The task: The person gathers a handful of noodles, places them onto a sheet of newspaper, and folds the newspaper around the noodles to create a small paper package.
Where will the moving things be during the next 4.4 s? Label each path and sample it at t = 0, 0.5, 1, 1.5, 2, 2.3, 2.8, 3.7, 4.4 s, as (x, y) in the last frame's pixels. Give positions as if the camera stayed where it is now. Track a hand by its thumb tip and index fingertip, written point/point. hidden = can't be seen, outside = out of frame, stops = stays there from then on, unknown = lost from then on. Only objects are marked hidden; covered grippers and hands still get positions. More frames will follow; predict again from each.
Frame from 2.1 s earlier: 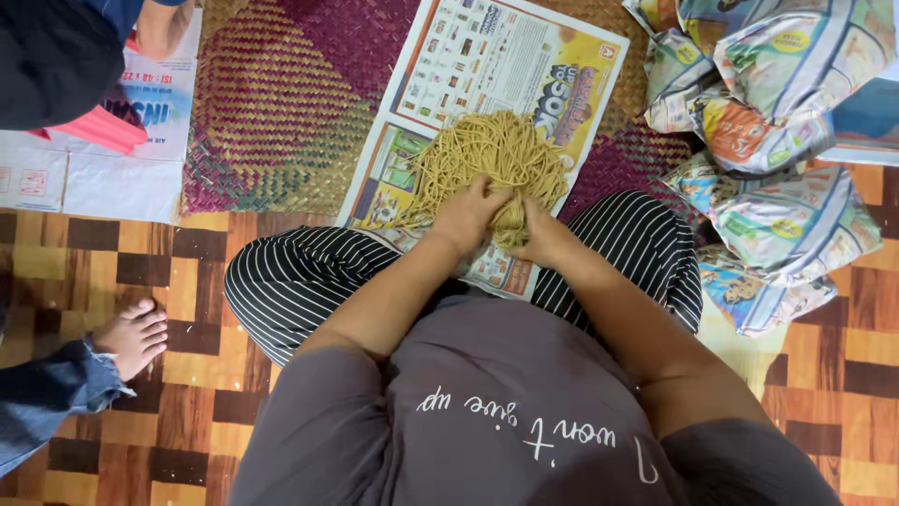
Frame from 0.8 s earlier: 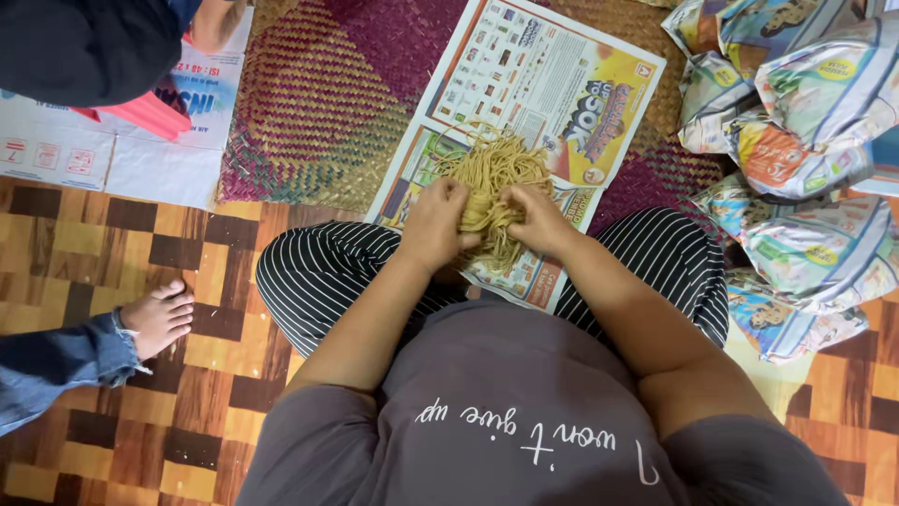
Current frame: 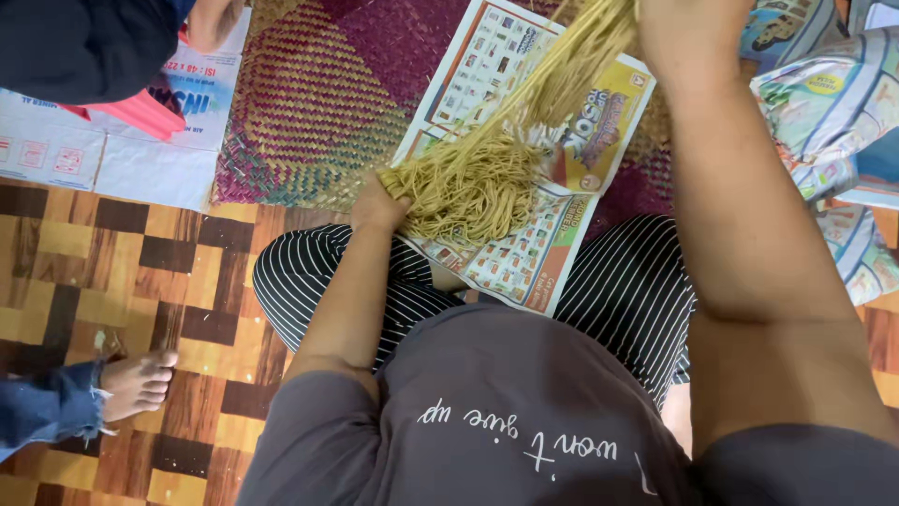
bunch of yellow noodles: (485, 171) (479, 172) (490, 170) (461, 183) (458, 178) (471, 189) (460, 181) (478, 185) (454, 172)
left hand: (411, 206)/(371, 185) (512, 216)/(479, 205) (473, 173)/(466, 162) (500, 215)/(499, 222) (491, 240)/(472, 222) (406, 209)/(385, 202) (526, 227)/(498, 217) (409, 212)/(395, 205) (524, 176)/(521, 182)

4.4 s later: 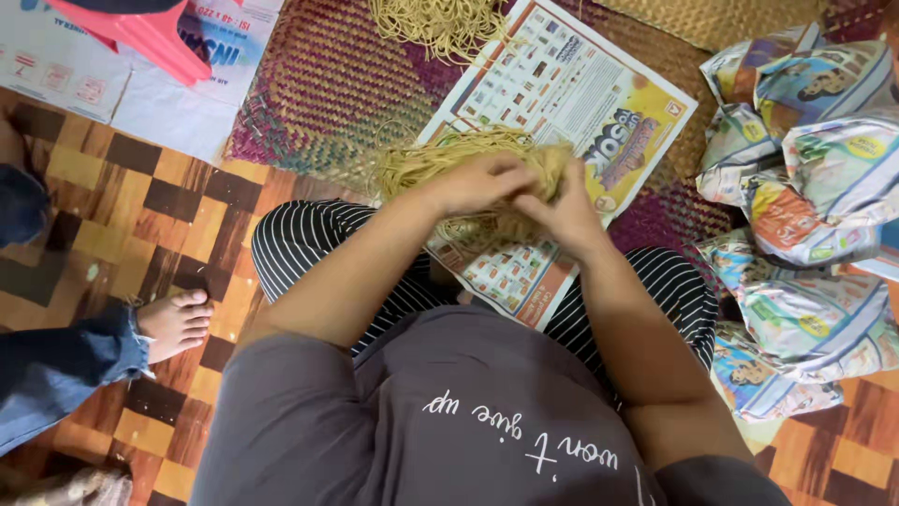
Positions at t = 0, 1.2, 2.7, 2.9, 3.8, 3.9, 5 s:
bunch of yellow noodles: (471, 171) (540, 167) (548, 169) (547, 167) (538, 177) (546, 173) (530, 183)
left hand: (541, 189)/(536, 194) (519, 219)/(508, 225) (524, 241)/(509, 222) (513, 207)/(496, 218) (501, 199)/(496, 197) (518, 224)/(512, 224) (359, 163)/(369, 164)
right hand: (505, 209)/(547, 173) (535, 216)/(524, 212) (520, 220)/(517, 214) (539, 201)/(528, 204) (536, 206)/(531, 195) (531, 204)/(520, 197) (658, 185)/(628, 180)

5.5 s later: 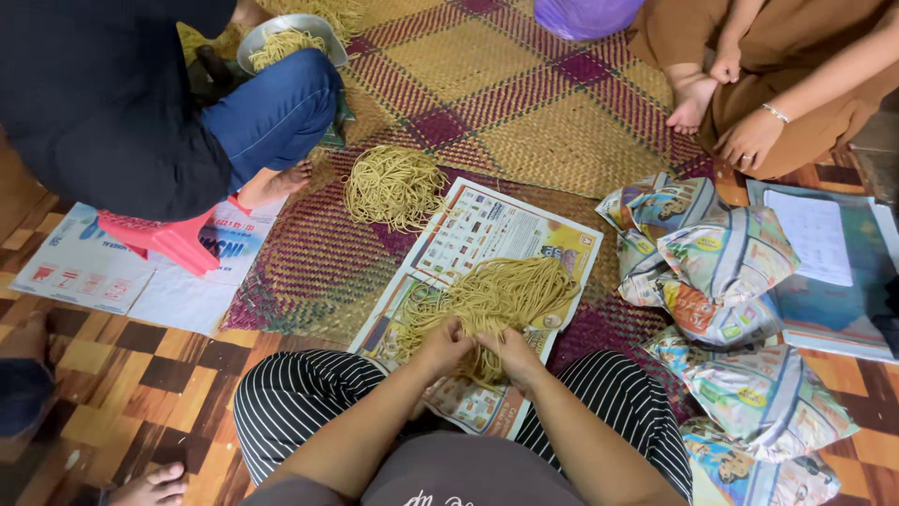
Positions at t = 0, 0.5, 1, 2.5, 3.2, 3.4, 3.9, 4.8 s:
bunch of yellow noodles: (489, 302) (492, 311) (485, 312) (493, 315) (513, 274) (525, 247) (546, 269) (523, 312)
left hand: (486, 350)/(476, 341) (459, 365)/(456, 355) (322, 323)/(317, 321) (428, 366)/(416, 363) (427, 357)/(422, 352) (453, 332)/(446, 330) (478, 342)/(465, 310) (501, 318)/(495, 314)
right hand: (476, 345)/(480, 339) (484, 346)/(503, 335) (587, 306)/(598, 301) (539, 296)/(562, 275) (543, 264)/(566, 233) (566, 244)/(592, 216) (573, 271)/(604, 242) (561, 316)/(585, 297)

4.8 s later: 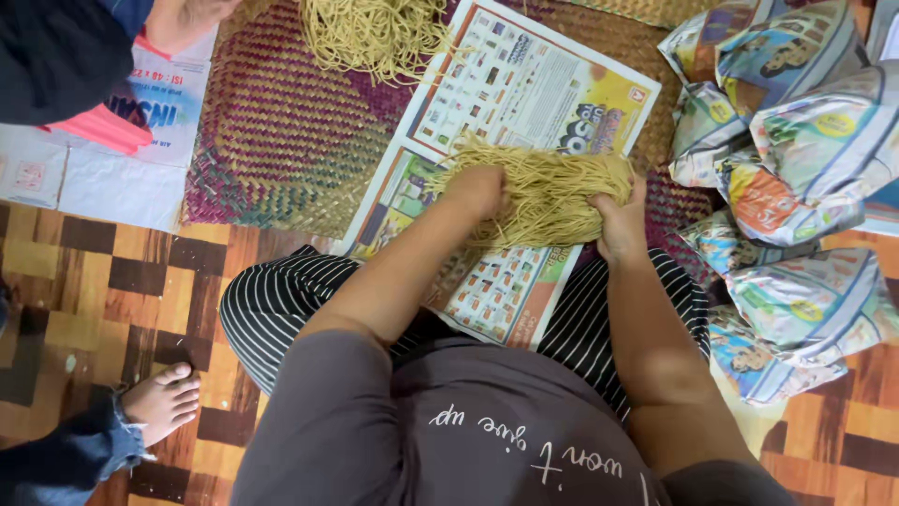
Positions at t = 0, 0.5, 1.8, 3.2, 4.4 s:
bunch of yellow noodles: (541, 197) (535, 204) (489, 208) (491, 216) (488, 217)
left hand: (514, 205)/(505, 197) (492, 221)/(466, 169) (477, 229)/(444, 206) (474, 266)/(480, 219) (490, 248)/(492, 189)
right hand: (588, 204)/(621, 179) (586, 206)/(618, 189) (547, 214)/(547, 199) (484, 160)/(487, 162) (564, 334)/(550, 301)

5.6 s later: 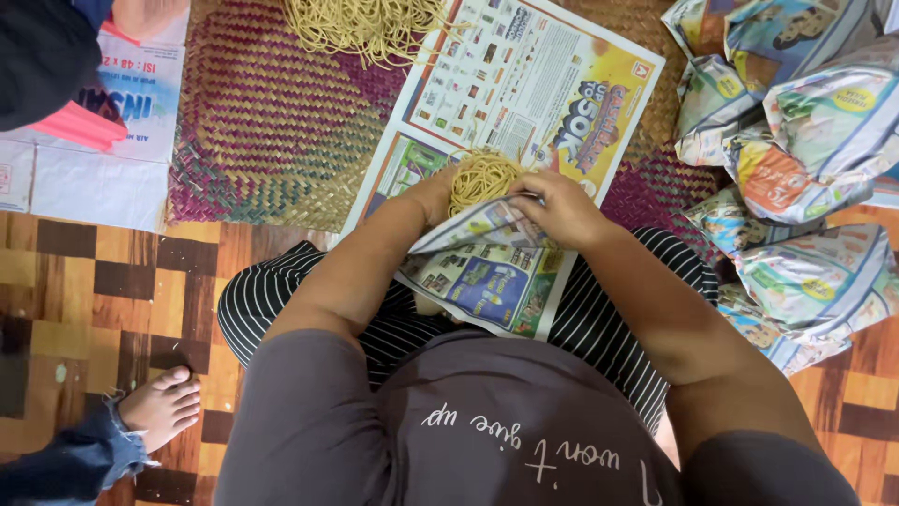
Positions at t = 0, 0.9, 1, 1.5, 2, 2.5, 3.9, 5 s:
newspaper sheet with yellow advert: (508, 141) (517, 125) (514, 120) (515, 124) (525, 131) (519, 131) (482, 136) (484, 129)
left hand: (474, 209)/(470, 171) (455, 159)/(450, 135) (510, 195)/(500, 160) (522, 217)/(495, 154) (520, 185)/(492, 145) (518, 188)/(489, 145) (534, 178)/(514, 136) (440, 136)/(410, 159)
right hand: (515, 211)/(514, 204) (475, 136)/(473, 137) (476, 135)/(474, 134) (494, 149)/(495, 152) (570, 222)/(585, 182) (570, 157)/(608, 126) (491, 201)/(507, 149) (473, 208)/(477, 141)

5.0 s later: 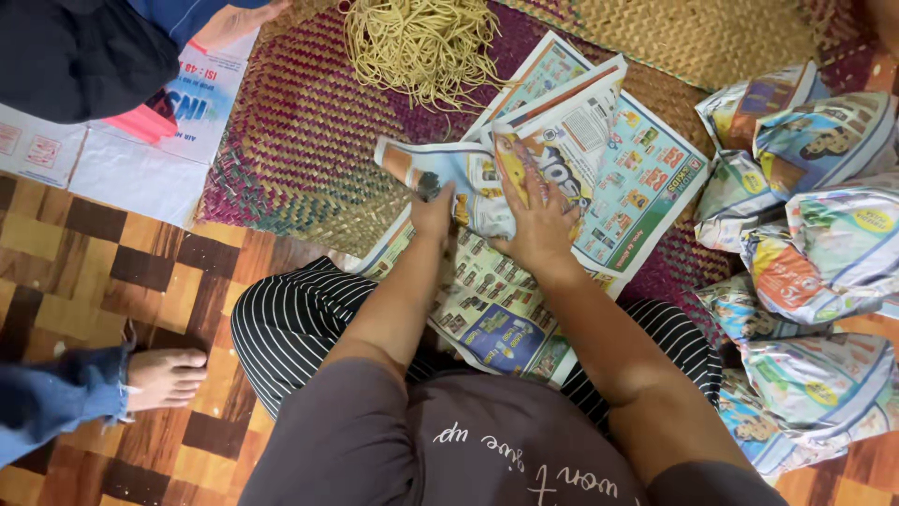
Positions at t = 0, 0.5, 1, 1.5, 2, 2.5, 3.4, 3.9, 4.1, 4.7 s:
newspaper sheet with yellow advert: (513, 176) (543, 171) (550, 172) (539, 167) (535, 176) (538, 180) (492, 248) (494, 252) (494, 265) (484, 291)
left hand: (471, 177)/(437, 193) (527, 187)/(528, 152) (547, 255)/(570, 213) (532, 264)/(553, 236) (548, 283)/(555, 244) (543, 293)/(556, 247) (477, 330)/(498, 264) (482, 310)/(497, 248) (483, 306)/(494, 249) (481, 300)/(480, 256)
right hand: (492, 250)/(505, 187) (494, 235)/(497, 202) (563, 207)/(551, 183) (541, 216)/(537, 190) (489, 190)/(499, 162) (500, 197)/(505, 194) (465, 235)/(464, 240) (475, 212)/(490, 209) (497, 234)/(499, 239) (499, 282)/(494, 274)

